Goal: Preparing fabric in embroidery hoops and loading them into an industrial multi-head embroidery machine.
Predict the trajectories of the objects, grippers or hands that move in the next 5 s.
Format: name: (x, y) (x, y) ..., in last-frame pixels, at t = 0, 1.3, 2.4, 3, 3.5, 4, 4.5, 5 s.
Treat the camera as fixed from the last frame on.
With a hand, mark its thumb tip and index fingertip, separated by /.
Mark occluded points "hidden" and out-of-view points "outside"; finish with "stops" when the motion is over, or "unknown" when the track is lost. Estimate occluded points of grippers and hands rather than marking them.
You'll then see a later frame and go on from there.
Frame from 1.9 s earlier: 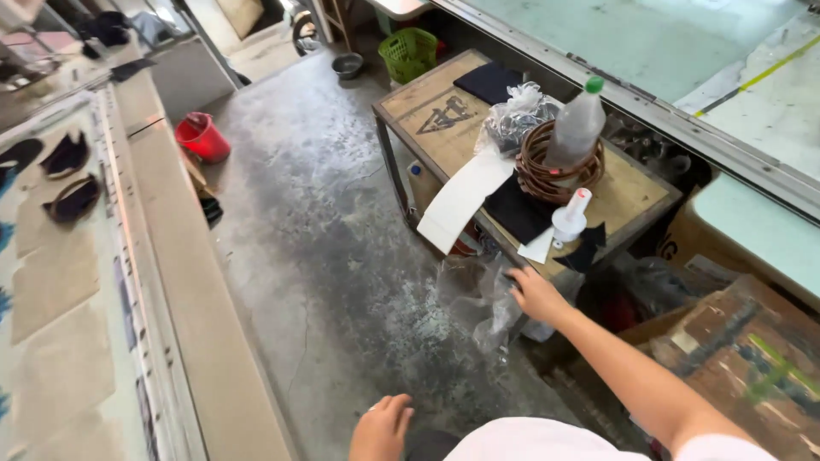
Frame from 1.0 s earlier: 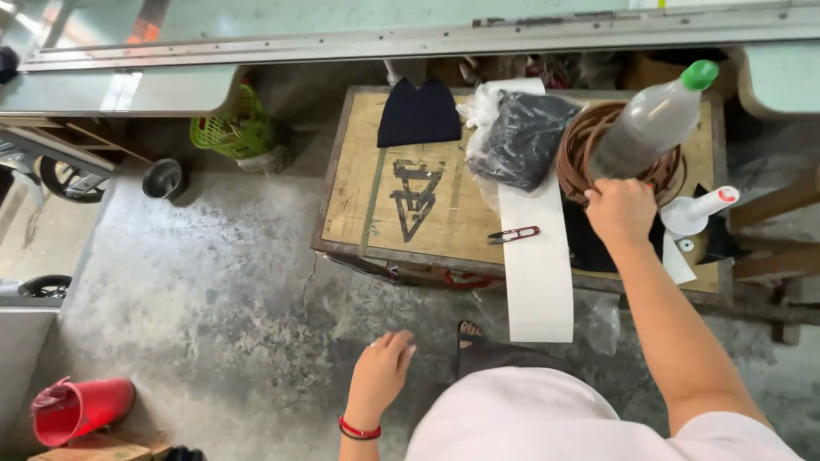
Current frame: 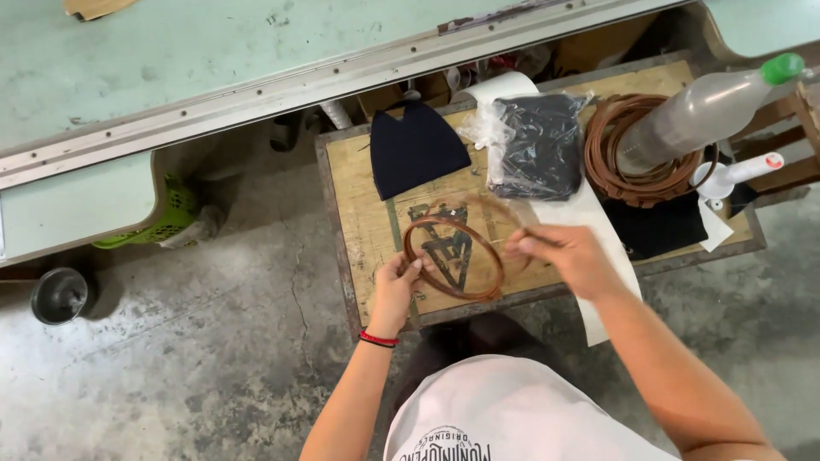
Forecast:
brown outer hoop ring: (454, 257) (442, 223) (445, 214) stops
brown inner hoop ring: (454, 257) (442, 224) (556, 195) (550, 191) (550, 191) (550, 191) (550, 189) (446, 219)
navy fabric panel: (416, 151) (416, 151) (425, 143) (480, 237) (451, 237) (445, 234) stops
brown embroidery hoop: (493, 237) (671, 142) stops
left hand: (419, 262)/(422, 252) (417, 246)/(400, 222) (423, 187)/(422, 164) (451, 231)/(451, 231) (407, 220)/(398, 208) (404, 228)/(388, 212) stops
right hand: (520, 245)/(514, 241) (474, 226)/(479, 203) (584, 227)/(598, 203) (493, 245)/(492, 213) (484, 236)/(490, 238) (483, 231)/(490, 233) (528, 230)/(533, 227) (471, 247)/(463, 253)

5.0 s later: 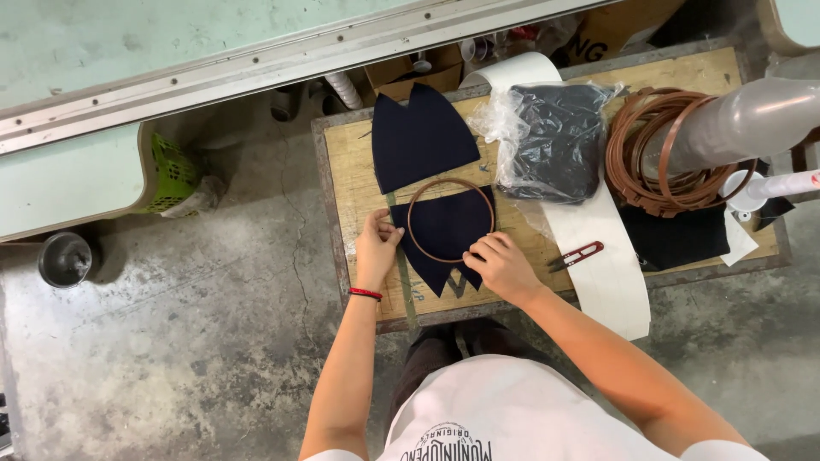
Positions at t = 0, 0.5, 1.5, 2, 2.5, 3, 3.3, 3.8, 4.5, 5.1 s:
brown outer hoop ring: (450, 220) (450, 220) (447, 219) (448, 224) (447, 231) (446, 227) (443, 223) (454, 257) outside outside
brown inner hoop ring: (451, 220) (448, 220) (447, 220) (448, 224) (447, 231) (446, 227) (443, 223) (454, 257) outside outside
navy fabric panel: (446, 236) (445, 233) (445, 233) (445, 233) (445, 233) (445, 233) (445, 233) (453, 267) outside outside
left hand: (401, 231)/(387, 213) (411, 230)/(406, 206) (432, 262)/(408, 213) (431, 270)/(407, 218) (433, 275)/(408, 223) (424, 270)/(409, 224) (409, 243)/(375, 227) (423, 249)/(421, 222) (667, 379)/(679, 381) (734, 452)/(734, 424)
right hand: (476, 252)/(466, 258) (481, 230)/(478, 199) (465, 257)/(463, 209) (455, 273)/(450, 212) (460, 281)/(442, 218) (475, 257)/(481, 208) (495, 231)/(502, 218) (488, 264)/(493, 241) (701, 440)/(696, 429) outside

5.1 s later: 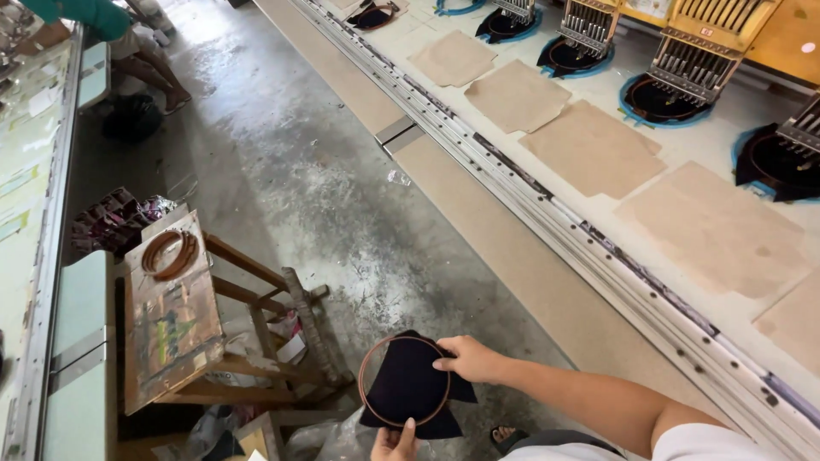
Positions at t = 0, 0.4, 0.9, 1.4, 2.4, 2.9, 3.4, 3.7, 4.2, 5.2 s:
brown outer hoop ring: (405, 380) (426, 321) (451, 57) (416, 47) hidden hidden hidden hidden hidden hidden
brown inner hoop ring: (405, 380) (426, 321) (451, 57) (416, 47) hidden hidden hidden hidden hidden hidden
navy fabric panel: (413, 385) (429, 326) (447, 53) (416, 46) hidden hidden hidden hidden hidden hidden
left hand: (411, 416)/(396, 407) (418, 372)/(404, 372) unknown
right hand: (432, 363)/(431, 362) (451, 324)/(452, 322) (403, 163)/(417, 155) (352, 357)/(347, 357) outside outside outside outside outside outside

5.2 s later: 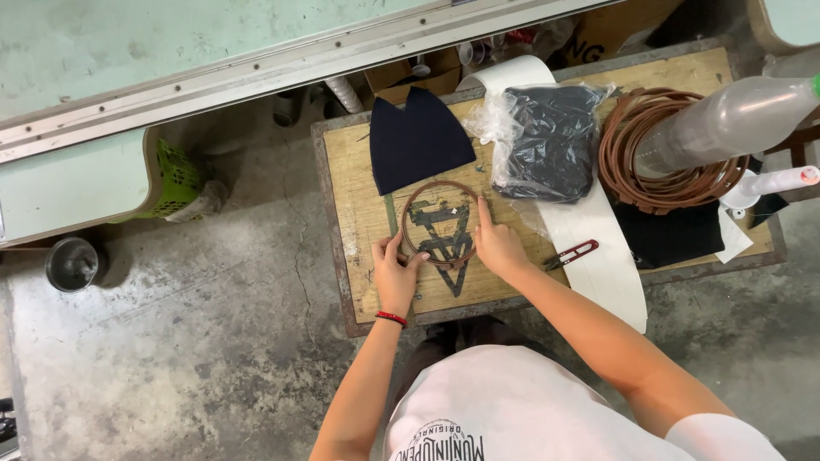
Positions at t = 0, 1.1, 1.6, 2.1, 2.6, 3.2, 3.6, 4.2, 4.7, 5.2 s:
brown inner hoop ring: (442, 222) (550, 158) (544, 157) (544, 157) (544, 157) (544, 157) (542, 157) (439, 223) stops
navy fabric panel: (418, 141) (423, 137) (423, 168) (446, 247) (444, 237) stops
left hand: (428, 254)/(400, 233) (423, 182)/(418, 161) (417, 174)/(416, 174) (418, 277)/(415, 262) (419, 268)/(414, 267) (407, 257)/(407, 259) (407, 255)/(408, 258) (401, 254)/(395, 251) (415, 245)/(396, 217) (432, 261)/(397, 213)
right hand: (478, 227)/(479, 201) (581, 205)/(594, 182) (446, 252)/(466, 191) (474, 241)/(466, 224) (482, 237)/(491, 225) (480, 231)/(495, 225) (526, 200)/(530, 197) (462, 254)/(461, 253) (461, 254)/(464, 213) (459, 257)/(471, 231)

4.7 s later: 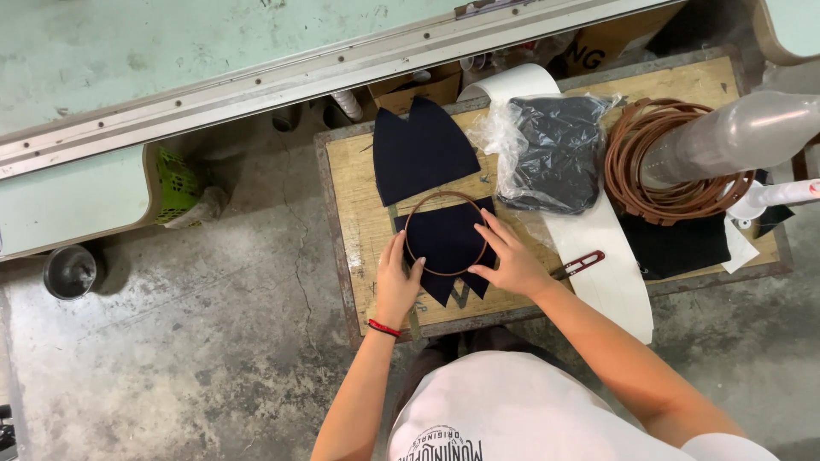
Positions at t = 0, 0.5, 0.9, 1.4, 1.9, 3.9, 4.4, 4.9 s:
brown outer hoop ring: (447, 233) (447, 233) (447, 233) (448, 236) (449, 236) hidden hidden outside
brown inner hoop ring: (447, 233) (449, 234) (448, 234) (448, 236) (449, 236) hidden hidden outside
navy fabric panel: (447, 246) (447, 246) (447, 246) (447, 246) (447, 246) hidden hidden outside
left hand: (422, 258)/(403, 229) (439, 274)/(404, 225) (439, 279)/(406, 227) (440, 280)/(410, 231) (442, 287)/(410, 234) unknown
right hand: (469, 267)/(472, 226) (467, 270)/(479, 243) (467, 271)/(483, 249) (466, 269)/(483, 250) (472, 275)/(486, 252) (622, 393)/(619, 376) outside outside

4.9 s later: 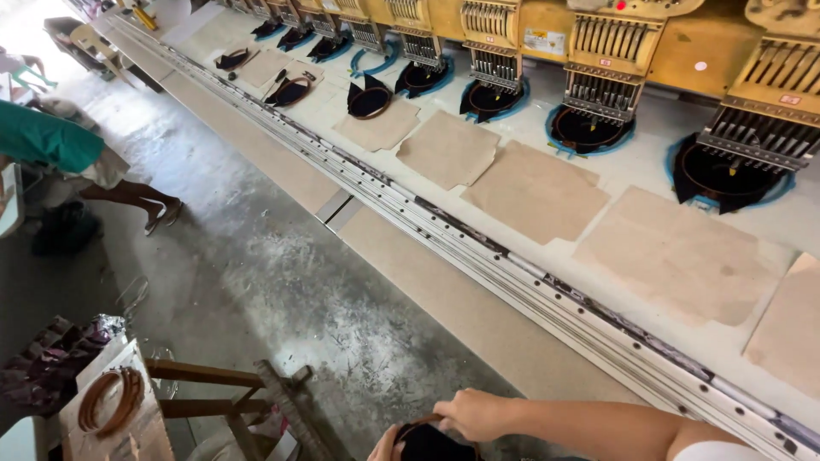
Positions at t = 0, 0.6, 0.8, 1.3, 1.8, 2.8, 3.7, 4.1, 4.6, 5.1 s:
brown outer hoop ring: (433, 448) (406, 168) (406, 168) hidden hidden hidden hidden hidden hidden hidden
brown inner hoop ring: (433, 448) (406, 168) (406, 168) hidden hidden hidden hidden hidden hidden hidden
navy fabric panel: (433, 447) (406, 165) (406, 165) hidden hidden hidden hidden hidden hidden hidden
left hand: (403, 437)/(403, 423) outside/(409, 456) outside outside outside outside outside outside outside outside
right hand: (441, 424)/(442, 426) (410, 328)/(411, 327) (363, 450)/(367, 458) outside outside outside outside outside outside outside

